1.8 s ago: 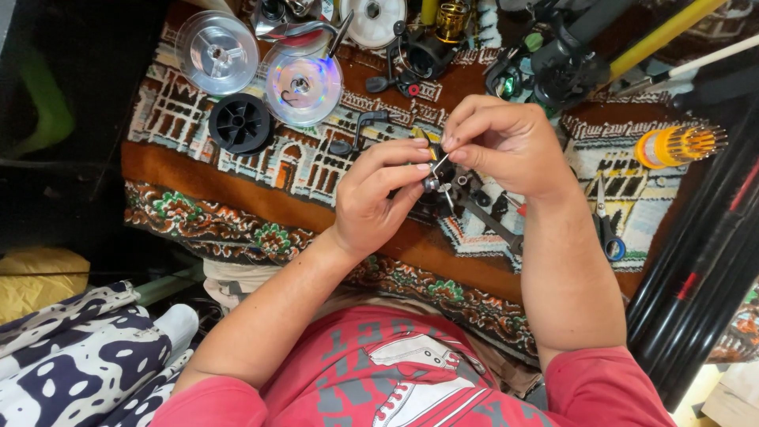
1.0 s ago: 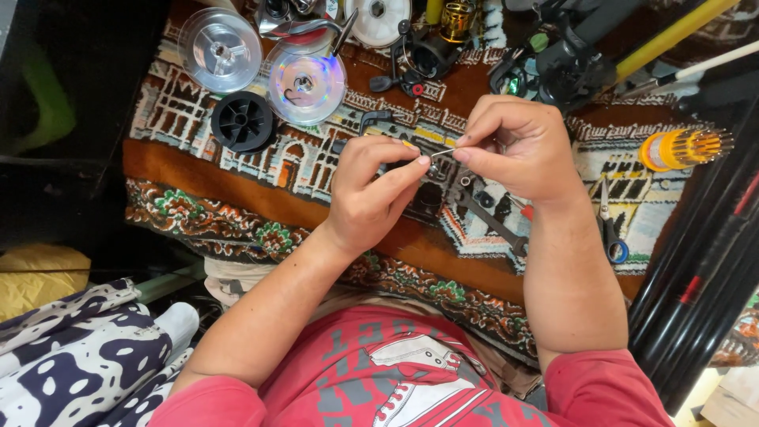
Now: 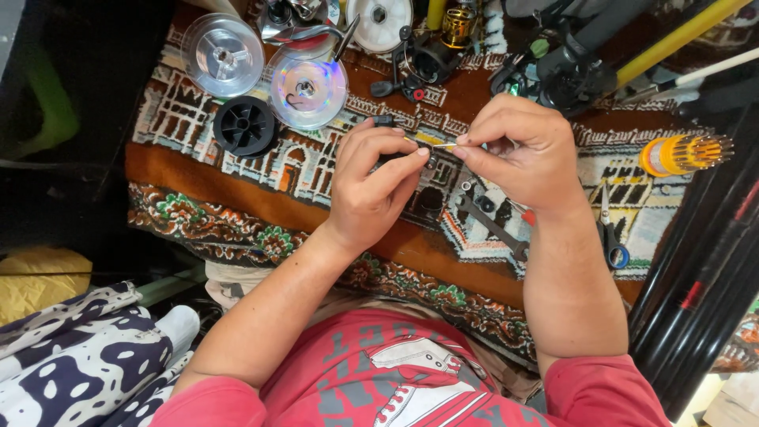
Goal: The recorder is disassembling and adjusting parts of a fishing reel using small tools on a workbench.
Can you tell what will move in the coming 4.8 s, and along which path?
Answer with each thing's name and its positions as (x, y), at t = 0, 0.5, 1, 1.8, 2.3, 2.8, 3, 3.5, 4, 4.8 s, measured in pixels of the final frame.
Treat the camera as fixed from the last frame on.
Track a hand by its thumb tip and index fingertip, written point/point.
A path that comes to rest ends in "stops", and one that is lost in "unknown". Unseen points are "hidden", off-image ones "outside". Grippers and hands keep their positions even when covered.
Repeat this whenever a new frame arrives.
black spinning fishing reel: (403, 164) (403, 162) (405, 164) (409, 165) (409, 164) (411, 161) (415, 162) (435, 176) (427, 172) (423, 173)
left hand: (424, 157)/(430, 152) (423, 156)/(431, 150) (422, 155)/(431, 153) (420, 157)/(431, 158) (421, 158)/(432, 157) (420, 153)/(431, 152) (419, 151)/(432, 150) (425, 153)/(421, 137) (415, 142)/(414, 133) (411, 153)/(421, 134)
right hand: (454, 146)/(466, 147) (452, 156)/(463, 159) (455, 163)/(463, 162) (455, 174)/(461, 173) (450, 167)/(456, 168) (451, 160)/(449, 163) (452, 160)/(452, 163) (462, 155)/(451, 147) (446, 140)/(437, 131) (442, 138)/(427, 133)

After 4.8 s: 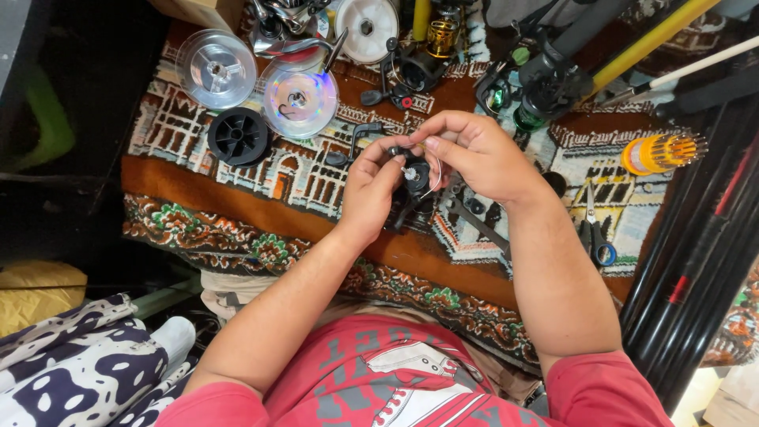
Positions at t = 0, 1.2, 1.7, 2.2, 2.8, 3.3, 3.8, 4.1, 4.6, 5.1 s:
left hand: (401, 159)/(409, 140) (389, 136)/(399, 161) (386, 133)/(395, 158) (391, 136)/(399, 161) stops
right hand: (430, 143)/(415, 139) (425, 125)/(422, 113) (464, 202)/(464, 194) (465, 197)/(464, 187) (431, 193)/(428, 185) (429, 192)/(432, 178) (433, 186)/(434, 172) stops

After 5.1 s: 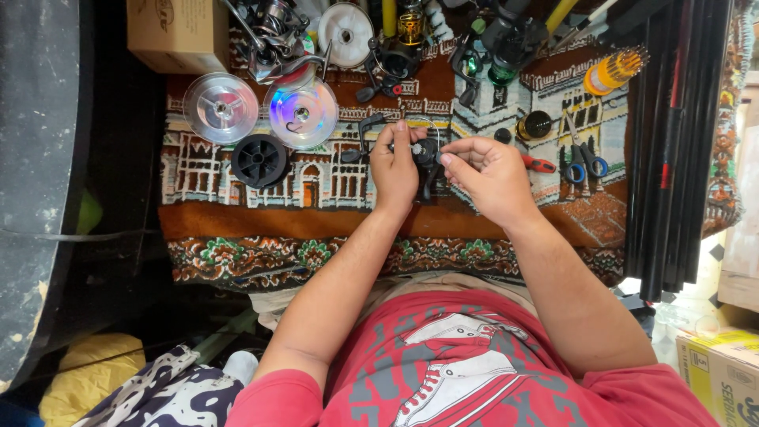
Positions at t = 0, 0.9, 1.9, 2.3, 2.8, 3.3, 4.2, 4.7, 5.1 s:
left hand: (397, 124)/(413, 146) (397, 124)/(413, 146) (403, 125)/(415, 149) (403, 125)/(416, 150) (403, 127)/(417, 150) (386, 124)/(414, 120) (403, 129)/(411, 113) (394, 129)/(400, 114) (399, 129)/(401, 117)
right hand: (446, 158)/(445, 150) (446, 159)/(443, 150) (450, 148)/(446, 135) (437, 160)/(443, 139) (436, 151)/(438, 132) (423, 144)/(425, 127) (437, 143)/(437, 106) (471, 160)/(473, 149) (451, 159)/(462, 149)

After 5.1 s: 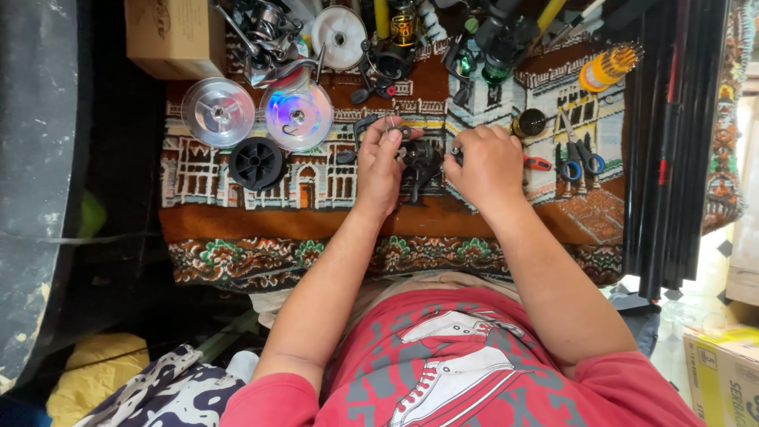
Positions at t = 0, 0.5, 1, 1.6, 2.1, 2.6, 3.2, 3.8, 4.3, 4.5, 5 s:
black spinning fishing reel: (419, 158) (419, 156) (417, 155) (418, 153) (420, 147) stops
left hand: (396, 131)/(399, 119) (401, 133)/(399, 120) (403, 133)/(400, 120) (397, 127)/(401, 115) (413, 137)/(412, 114) (418, 138)/(414, 111) (417, 134)/(410, 111) (427, 137)/(417, 108) (419, 136)/(415, 109) stops
right hand: (450, 160)/(461, 150) (451, 152)/(452, 146) (420, 164)/(421, 159) (418, 159)/(423, 137) (425, 146)/(423, 126) (433, 147)/(431, 126) (430, 148)/(424, 125) (428, 150)/(424, 125) (430, 145)/(425, 122) (429, 144)/(424, 124) (424, 148)/(424, 131)

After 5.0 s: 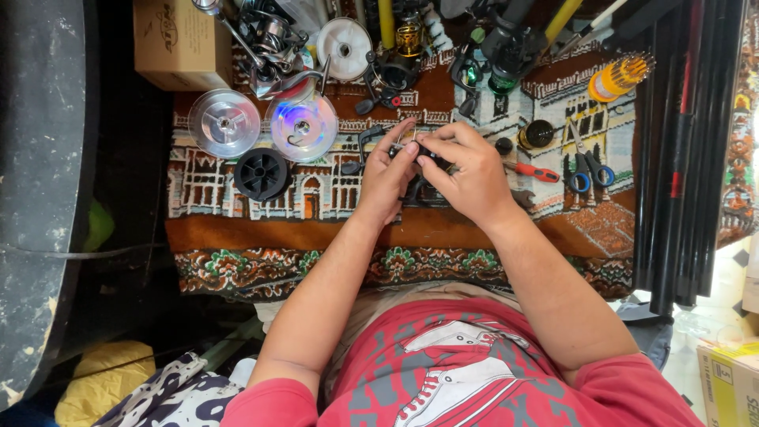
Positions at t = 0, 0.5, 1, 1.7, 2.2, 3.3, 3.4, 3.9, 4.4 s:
black spinning fishing reel: (421, 154) (422, 151) (426, 146) (435, 155) (422, 164) (414, 163) (412, 163) (397, 159) (396, 151)
left hand: (416, 144)/(412, 120) (417, 158)/(406, 119) (422, 168)/(401, 146) (441, 176)/(437, 147) (421, 176)/(421, 152) (426, 174)/(418, 151) (423, 176)/(418, 155) (412, 167)/(405, 148) (418, 158)/(410, 138)
right hand: (419, 156)/(418, 140) (426, 151)/(424, 133) (445, 136)/(445, 123) (440, 154)/(447, 141) (423, 166)/(433, 154) (431, 162)/(432, 159) (429, 165)/(431, 160) (425, 177)/(420, 166) (449, 160)/(454, 151)

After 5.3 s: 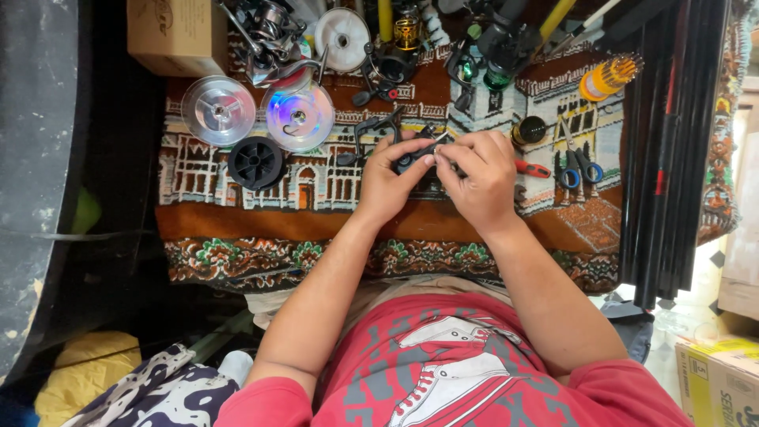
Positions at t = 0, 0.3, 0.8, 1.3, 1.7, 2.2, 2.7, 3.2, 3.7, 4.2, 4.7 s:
right hand: (438, 147)/(439, 150) (439, 147)/(441, 156) (442, 146)/(441, 153) (445, 151)/(447, 154) (446, 156)/(449, 156) (444, 155)/(446, 150) (447, 155)/(445, 154) (446, 158)/(449, 157) (448, 157)/(449, 157) (451, 163)/(454, 158) (453, 166)/(453, 158)

